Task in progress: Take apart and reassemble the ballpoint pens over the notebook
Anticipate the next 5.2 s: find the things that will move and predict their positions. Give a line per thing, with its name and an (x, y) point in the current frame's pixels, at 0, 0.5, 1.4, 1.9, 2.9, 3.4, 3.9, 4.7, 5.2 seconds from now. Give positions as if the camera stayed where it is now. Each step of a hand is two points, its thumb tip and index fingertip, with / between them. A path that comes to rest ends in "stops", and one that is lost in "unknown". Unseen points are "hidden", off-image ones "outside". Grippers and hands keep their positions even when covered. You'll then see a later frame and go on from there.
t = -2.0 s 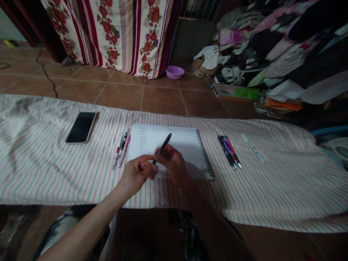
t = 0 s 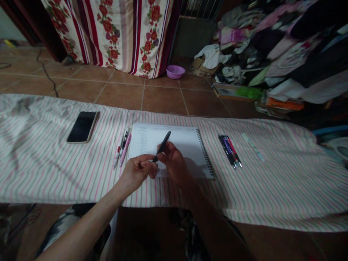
black pen barrel: (162, 146) (165, 146) (164, 145) (166, 143) (171, 141) (172, 139) (174, 138) (169, 140) (170, 140)
ink refill with clear pen tip section: hidden (152, 164) (152, 162) (154, 161) (157, 159) (158, 157) (160, 157) (156, 159) (157, 158)
right hand: (158, 153)/(159, 145) (155, 155)/(159, 150) (161, 150)/(157, 145) (162, 148)/(159, 144) (167, 145)/(163, 141) (168, 143)/(164, 140) (169, 143)/(166, 139) (164, 145)/(160, 141) (167, 143)/(163, 140)

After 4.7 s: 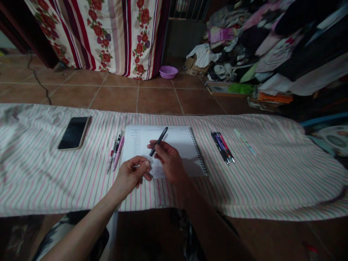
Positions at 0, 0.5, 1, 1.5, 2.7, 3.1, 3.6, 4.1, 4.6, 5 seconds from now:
right hand: (155, 146)/(151, 142) (158, 144)/(154, 141) (158, 144)/(155, 140) (158, 144)/(157, 138) (161, 142)/(159, 138) stops

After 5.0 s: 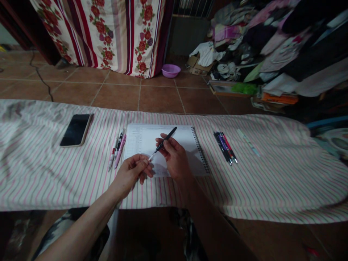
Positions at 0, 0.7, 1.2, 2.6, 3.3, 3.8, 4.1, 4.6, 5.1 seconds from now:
black pen barrel: (166, 138) (167, 138) (169, 137) (171, 139) (172, 138) (173, 138) (174, 138) (173, 135) (168, 137)
left hand: (151, 159)/(150, 162) (154, 161)/(151, 166) (154, 162)/(151, 167) (153, 164)/(149, 171) (150, 166)/(146, 171) (150, 166)/(145, 172) (150, 166)/(145, 173) (147, 164)/(142, 170) (146, 163)/(142, 169)
right hand: (164, 141)/(162, 136) (165, 140)/(164, 136) (167, 139)/(165, 135) (170, 139)/(169, 134) (171, 139)/(170, 134) (173, 138)/(172, 134) (173, 138)/(173, 134) (170, 137)/(171, 131) (167, 139)/(169, 132)

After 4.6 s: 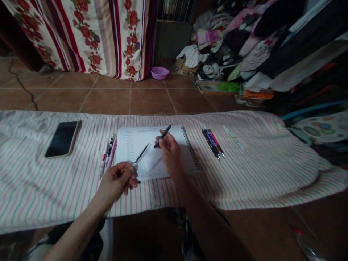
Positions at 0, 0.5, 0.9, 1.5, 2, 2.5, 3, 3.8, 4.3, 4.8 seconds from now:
black pen barrel: (163, 136) (158, 139) (156, 142) (152, 145) (112, 155) stops
ink refill with clear pen tip section: (140, 157) (139, 157) (139, 153) (138, 150) (138, 149) (139, 147) (143, 147) (146, 144) (147, 146) (150, 146)
left hand: (138, 167)/(134, 173) (137, 166)/(134, 173) (137, 164)/(136, 170) (137, 162)/(137, 166) (136, 160)/(137, 163) (135, 157)/(138, 161) (135, 157)/(139, 164) (137, 161)/(140, 162) (136, 162)/(139, 159) (135, 163)/(139, 156)
right hand: (160, 138)/(160, 132) (157, 141)/(159, 133) (154, 148)/(157, 140) (154, 148)/(155, 142) (155, 145)/(152, 142) (145, 149)/(142, 151) (139, 154)/(136, 151) (138, 152)/(136, 150) stops

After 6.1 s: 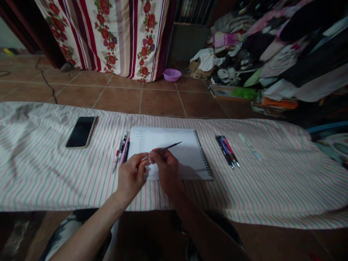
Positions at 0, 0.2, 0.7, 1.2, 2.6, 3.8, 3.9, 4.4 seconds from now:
left hand: (150, 161)/(151, 157) (151, 159)/(150, 154) (150, 160)/(149, 162) (152, 161)/(151, 157) (146, 157)/(150, 155) (150, 162)/(153, 166) (151, 161)/(155, 162) (152, 160)/(154, 165)
right hand: (152, 152)/(153, 152) (154, 153)/(154, 153) (152, 153)/(153, 152) (155, 153)/(155, 153) (161, 146)/(162, 148) (155, 152)/(156, 154) (155, 151)/(156, 154) (161, 147)/(159, 143)

